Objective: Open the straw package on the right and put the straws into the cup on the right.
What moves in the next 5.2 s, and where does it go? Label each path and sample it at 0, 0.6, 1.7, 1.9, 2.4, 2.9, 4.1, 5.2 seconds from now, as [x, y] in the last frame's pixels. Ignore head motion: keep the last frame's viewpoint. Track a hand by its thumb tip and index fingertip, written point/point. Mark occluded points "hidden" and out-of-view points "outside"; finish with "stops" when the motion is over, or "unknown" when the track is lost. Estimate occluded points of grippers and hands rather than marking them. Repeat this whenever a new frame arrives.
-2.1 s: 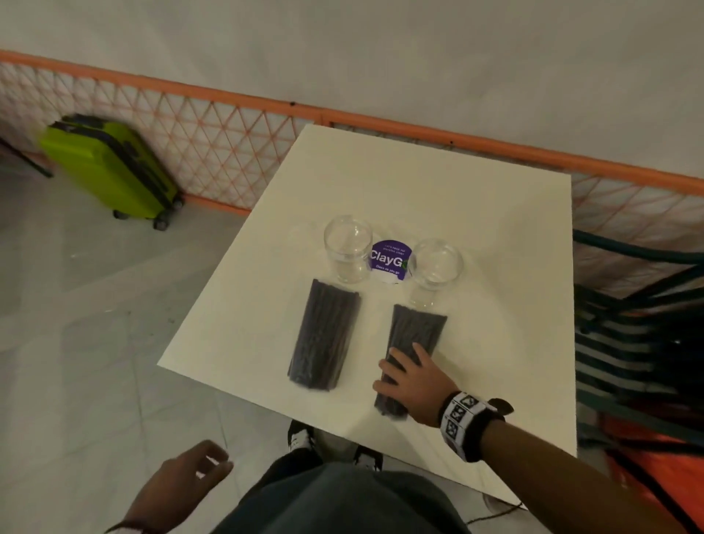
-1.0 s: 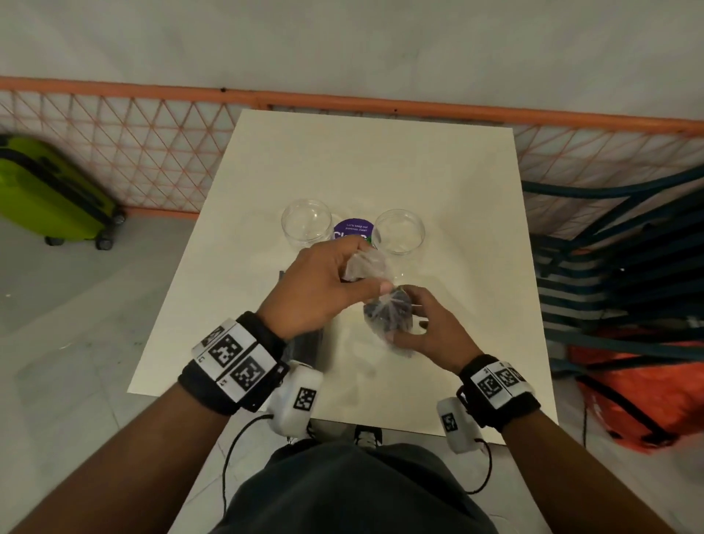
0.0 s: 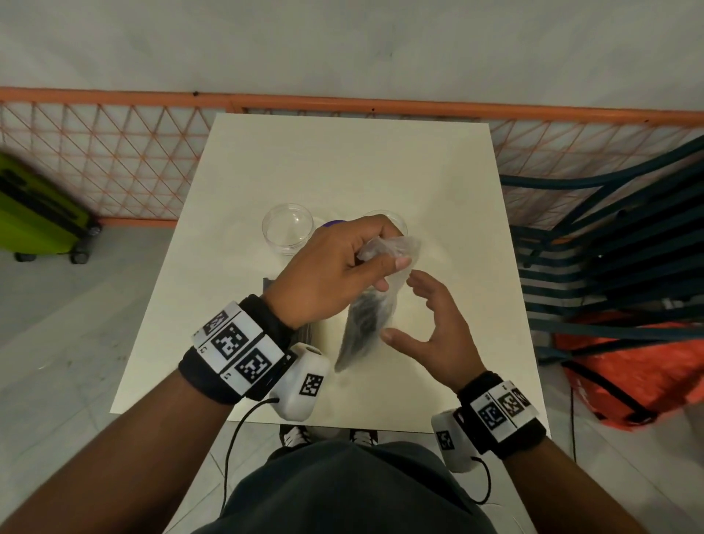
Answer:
bundle of thin black straws: [364, 322] [381, 321] [393, 319] [394, 322] [398, 318] [394, 319] [395, 327] [387, 316]
clear plastic wrapper of thin straws: [374, 297] [382, 291] [400, 292] [398, 296] [402, 292] [397, 295] [398, 306] [384, 320]
left hand: [403, 254]/[394, 253] [393, 273]/[385, 224] [378, 323]/[371, 287] [371, 326]/[367, 311] [372, 311]/[377, 305] [379, 316]/[381, 308] [400, 340]/[384, 302] [394, 349]/[387, 290]
right hand: [385, 332]/[411, 274] [378, 329]/[390, 301] [372, 336]/[391, 307] [372, 341]/[390, 304] [371, 334]/[391, 302] [367, 338]/[386, 299] [370, 345]/[384, 311] [374, 337]/[386, 308]

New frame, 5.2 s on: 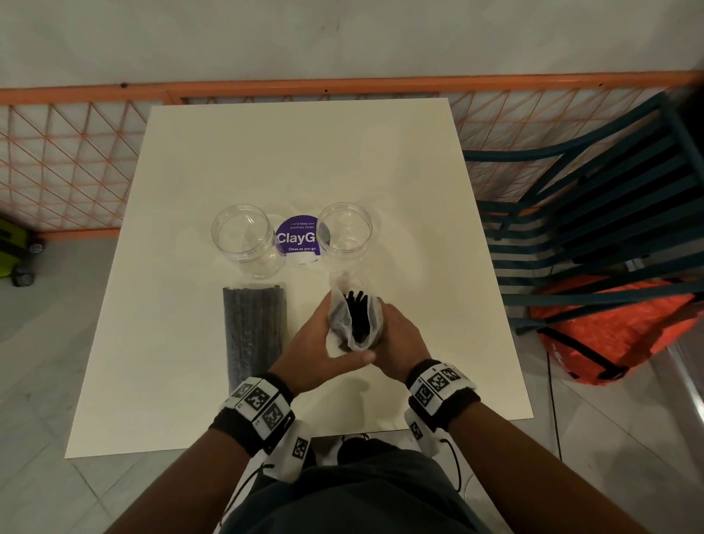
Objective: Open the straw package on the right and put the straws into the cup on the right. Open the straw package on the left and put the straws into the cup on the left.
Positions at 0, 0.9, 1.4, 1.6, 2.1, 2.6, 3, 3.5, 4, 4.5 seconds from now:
bundle of thin black straws: [357, 319] [360, 321] [360, 316] [366, 311] [330, 300] [334, 307] [359, 167] [345, 186] [343, 220] [343, 220]
clear plastic wrapper of thin straws: [355, 323] [354, 331] [356, 331] [361, 330] [328, 304] [308, 350] [353, 127] [345, 137] [441, 84] [485, 178]
left hand: [368, 354]/[354, 291] [368, 352]/[360, 332] [372, 353]/[365, 343] [384, 351]/[373, 339] [344, 342]/[344, 319] [342, 336]/[344, 313] [244, 197]/[296, 210] [262, 319]/[273, 310] [282, 320]/[289, 312] [287, 323]/[287, 322]
right hand: [347, 342]/[357, 309] [333, 345]/[351, 307] [333, 334]/[353, 319] [340, 326]/[356, 314] [359, 314]/[365, 251] [312, 289]/[282, 287] [323, 196]/[340, 171] [310, 192]/[331, 174] [398, 111]/[410, 102] [428, 234]/[432, 251]

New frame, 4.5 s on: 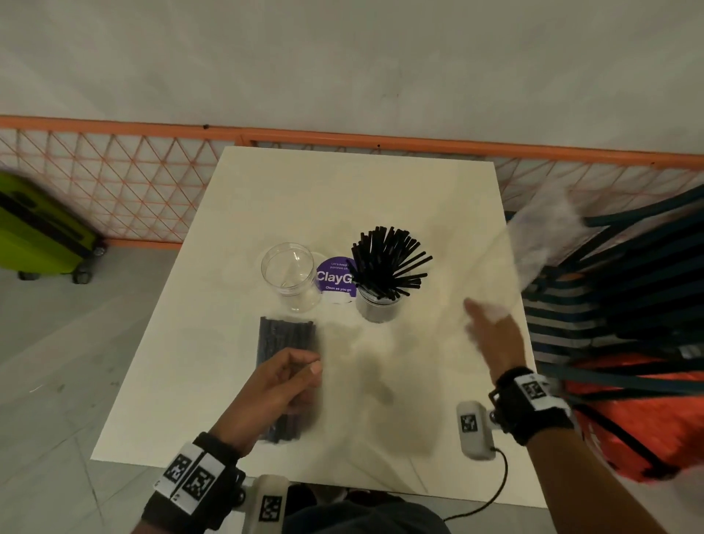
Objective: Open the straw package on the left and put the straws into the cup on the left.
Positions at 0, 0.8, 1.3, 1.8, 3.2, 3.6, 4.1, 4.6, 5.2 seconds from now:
bundle of thick black straws: [286, 374] [278, 375] [245, 388] [229, 363] [261, 352] [265, 349] [292, 350] [295, 358] [296, 359]
clear plastic wrapper of thick straws: [286, 374] [278, 376] [239, 397] [210, 379] [223, 320] [250, 323] [280, 343] [277, 355] [269, 365]
left hand: [321, 364]/[320, 362] [308, 410]/[243, 379] [259, 384]/[255, 384] [250, 390]/[237, 331] [252, 335]/[231, 255] [290, 384]/[280, 344] [305, 402]/[289, 358] [300, 412]/[284, 346] [292, 388]/[291, 372]
right hand: [465, 294]/[467, 310] [425, 368]/[450, 346] [308, 429]/[296, 379] [274, 373]/[282, 336] [259, 352]/[280, 320] [247, 397]/[271, 323] [266, 395]/[297, 349] [280, 394]/[302, 366] [264, 399]/[297, 337]

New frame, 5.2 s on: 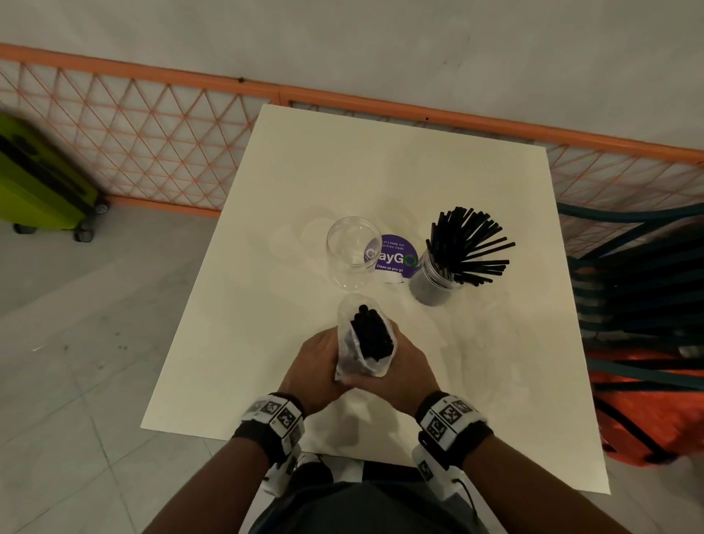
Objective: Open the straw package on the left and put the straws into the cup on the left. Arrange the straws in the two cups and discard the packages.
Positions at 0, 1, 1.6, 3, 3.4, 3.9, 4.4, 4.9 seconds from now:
bundle of thick black straws: [368, 339] [352, 320] [319, 306] [350, 239] [355, 235] stops
clear plastic wrapper of thick straws: [362, 347] [351, 321] [315, 325] [364, 161] [441, 141] [524, 351] hidden hidden
left hand: [363, 369]/[354, 351] [367, 379]/[348, 334] [334, 361]/[339, 330] [341, 170]/[352, 172] [398, 113]/[411, 109] [359, 306]/[356, 312] [358, 358]/[357, 361] [367, 303]/[328, 283]
right hand: [340, 379]/[365, 317] [327, 357]/[334, 330] [367, 301]/[324, 269] [348, 189]/[364, 184] [455, 183]/[451, 170] [545, 358]/[580, 360] [498, 375]/[521, 332] [507, 363]/[536, 336]

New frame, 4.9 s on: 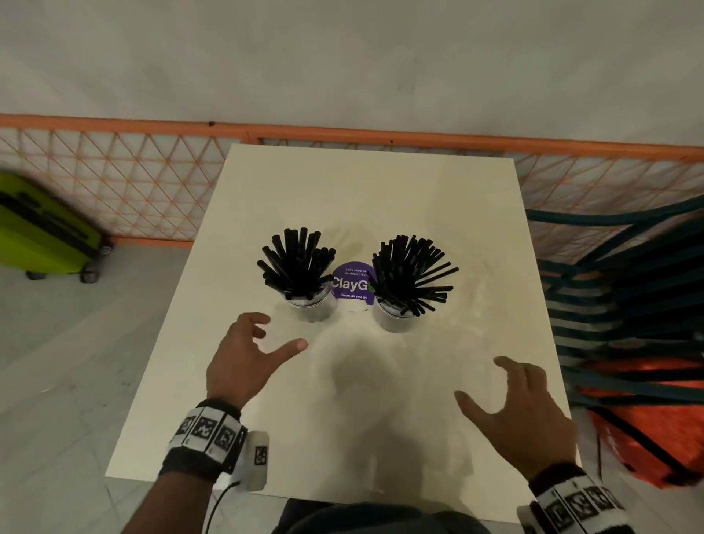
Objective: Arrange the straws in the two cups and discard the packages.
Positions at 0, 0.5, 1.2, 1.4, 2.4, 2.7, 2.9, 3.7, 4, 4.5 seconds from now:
bundle of thin black straws: [407, 279] [407, 279] [407, 279] [407, 279] [407, 279] [407, 279] [407, 279] [407, 279] [420, 276] [433, 272]
bundle of thick black straws: [300, 271] [300, 266] [309, 251] [316, 252] [314, 256] [314, 257] [314, 258] [311, 262] stops
left hand: [306, 342]/[274, 322] [324, 301]/[301, 247] [318, 267]/[314, 229] [321, 263]/[321, 233] [317, 263]/[311, 244] [317, 263]/[305, 227] [337, 285]/[307, 228] [419, 330]/[389, 241] [427, 305]/[416, 246] [438, 291]/[429, 257]
right hand: [456, 396]/[492, 364] [311, 316]/[322, 263] [293, 259]/[328, 221] [304, 258]/[334, 226] [274, 265]/[302, 230] [282, 254]/[312, 216] [332, 250]/[361, 217] [413, 318]/[468, 253] [394, 297]/[431, 245] [414, 270]/[448, 244]

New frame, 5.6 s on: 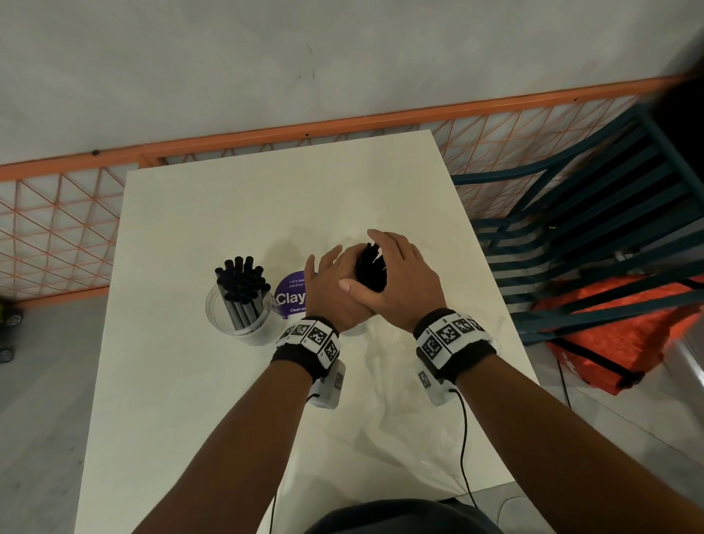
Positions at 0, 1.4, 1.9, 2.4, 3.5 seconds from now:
bundle of thin black straws: [372, 271] [374, 273] [364, 285] stops
clear plastic wrapper of thin straws: hidden hidden hidden [447, 519] [623, 436]
clear plastic wrapper of thick straws: [412, 418] [412, 418] [412, 418] outside outside
left hand: [387, 290]/[364, 248] [408, 296]/[371, 237] [348, 360]/[319, 315] [424, 509]/[424, 384] [619, 445]/[616, 398]
right hand: [345, 279]/[370, 231] [400, 248]/[421, 217] [414, 433]/[415, 338] [414, 442]/[425, 443] [637, 461]/[613, 426]

